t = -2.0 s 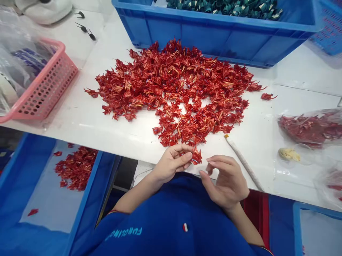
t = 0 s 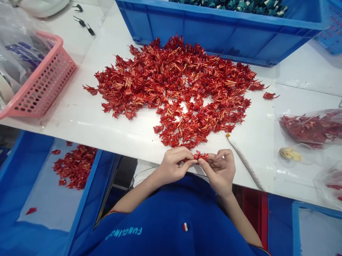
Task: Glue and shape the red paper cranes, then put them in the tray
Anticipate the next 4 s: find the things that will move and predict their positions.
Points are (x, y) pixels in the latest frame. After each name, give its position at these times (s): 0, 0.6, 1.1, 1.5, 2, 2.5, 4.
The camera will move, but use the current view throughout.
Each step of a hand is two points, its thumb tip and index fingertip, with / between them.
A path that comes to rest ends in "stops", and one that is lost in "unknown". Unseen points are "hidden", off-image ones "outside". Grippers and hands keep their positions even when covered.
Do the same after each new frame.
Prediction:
white-handled brush: (245, 163) (245, 160) (272, 171) (260, 185) (257, 182) (255, 179) (264, 194)
red paper crane: (201, 156) (196, 154) (194, 153) (195, 153) (195, 155) stops
left hand: (198, 160)/(194, 165) (193, 156)/(190, 162) (191, 155)/(189, 161) (192, 156)/(189, 163) (191, 157)/(189, 163) (191, 157)/(189, 164) (194, 158)/(191, 165)
right hand: (198, 159)/(214, 159) (239, 152)/(243, 151) (246, 159)/(242, 151) (211, 158)/(206, 159) (204, 159)/(199, 161) (203, 159)/(199, 163) (220, 165)/(216, 163)

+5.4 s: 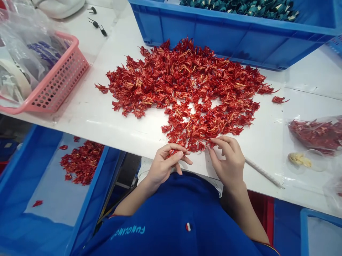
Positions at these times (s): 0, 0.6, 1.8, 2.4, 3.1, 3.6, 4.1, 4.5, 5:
red paper crane: (174, 153) (191, 160) (185, 160) (184, 164) hidden hidden hidden hidden hidden
red paper crane: (211, 144) (210, 159) (208, 156) (206, 157) (192, 163) (127, 180) (69, 195) stops
red paper crane: hidden hidden hidden hidden hidden (195, 147) (195, 147) (200, 148) (202, 149)
left hand: (185, 152)/(184, 152) (214, 170)/(202, 157) (203, 158)/(198, 163) (202, 160)/(198, 163) (185, 166)/(187, 168) (77, 154)/(60, 166) unknown
right hand: (211, 145)/(209, 140) (209, 156)/(209, 165) (207, 160)/(211, 161) (203, 162)/(207, 162) (191, 167)/(202, 159) (194, 151)/(193, 144) (201, 152)/(200, 150) (202, 151)/(200, 151) (205, 154)/(205, 152)

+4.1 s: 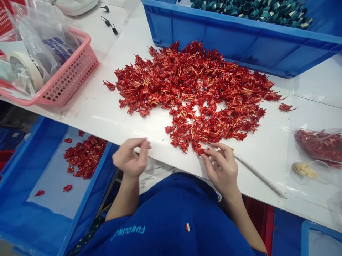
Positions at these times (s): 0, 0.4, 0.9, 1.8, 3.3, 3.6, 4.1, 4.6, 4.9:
red paper crane: (200, 150) (203, 151) (205, 152) (207, 159) (194, 154) (188, 157) (187, 163) stops
red paper crane: hidden hidden hidden hidden (206, 147) (206, 150) (206, 159) stops
right hand: (203, 155)/(203, 153) (205, 154)/(203, 154) (208, 158)/(208, 155) (208, 162)/(210, 164) (210, 156)/(211, 147) (207, 153)/(205, 150) (212, 159)/(212, 163) (205, 163)/(208, 163) (204, 164)/(208, 164)

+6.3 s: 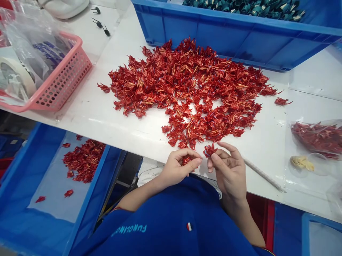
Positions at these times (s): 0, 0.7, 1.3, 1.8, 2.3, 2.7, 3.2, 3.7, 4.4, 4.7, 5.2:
white-handled brush: (256, 169) (256, 169) (256, 169) (256, 169) (326, 189) outside outside outside (295, 201) (256, 213) (255, 213)
red paper crane: (209, 151) (203, 154) (204, 157) (207, 159) (205, 155) (203, 155) (203, 156) (204, 155) (205, 154) (205, 156) (206, 157)
right hand: (213, 155)/(217, 148) (202, 157)/(206, 157) (203, 162)/(209, 161) (215, 159)/(224, 156) unknown

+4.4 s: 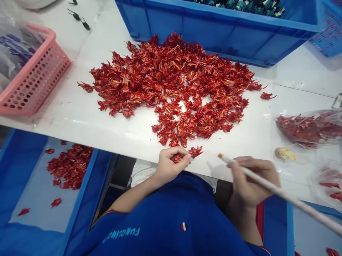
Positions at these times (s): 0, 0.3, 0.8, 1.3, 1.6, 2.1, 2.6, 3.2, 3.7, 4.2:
white-handled brush: (278, 191) (242, 206) (241, 206) (238, 207) (244, 206) (237, 204) (235, 205) (247, 199) (228, 206) (226, 208)
right hand: (232, 160)/(242, 166) (201, 162)/(204, 172) (200, 162)/(203, 174) (200, 163)/(203, 175) (203, 163)/(206, 174) (200, 162)/(204, 173) (200, 164)/(203, 175) (211, 166)/(218, 165) (201, 170)/(204, 175) (201, 171)/(205, 181)

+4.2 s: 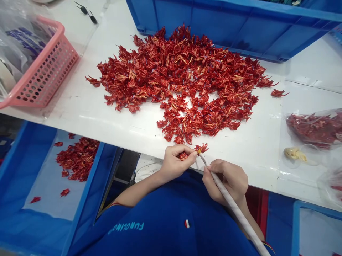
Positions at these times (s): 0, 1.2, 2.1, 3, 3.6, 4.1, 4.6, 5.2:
white-handled brush: (233, 205) (232, 211) (232, 210) (261, 173) (256, 158) stops
red paper crane: (201, 149) (201, 149) (200, 149) (86, 140) hidden hidden hidden hidden
red paper crane: hidden hidden hidden hidden hidden (242, 131) (215, 154) (208, 153)
left hand: (201, 153)/(196, 158) (200, 152)/(195, 158) (199, 151)/(195, 158) (85, 148)/(94, 151) unknown
right hand: (206, 168)/(210, 178) (207, 169)/(210, 182) (205, 170)/(208, 183) (248, 151)/(262, 146) (260, 144)/(254, 132) (238, 133)/(241, 132) (211, 159)/(218, 152) (207, 157)/(210, 153)

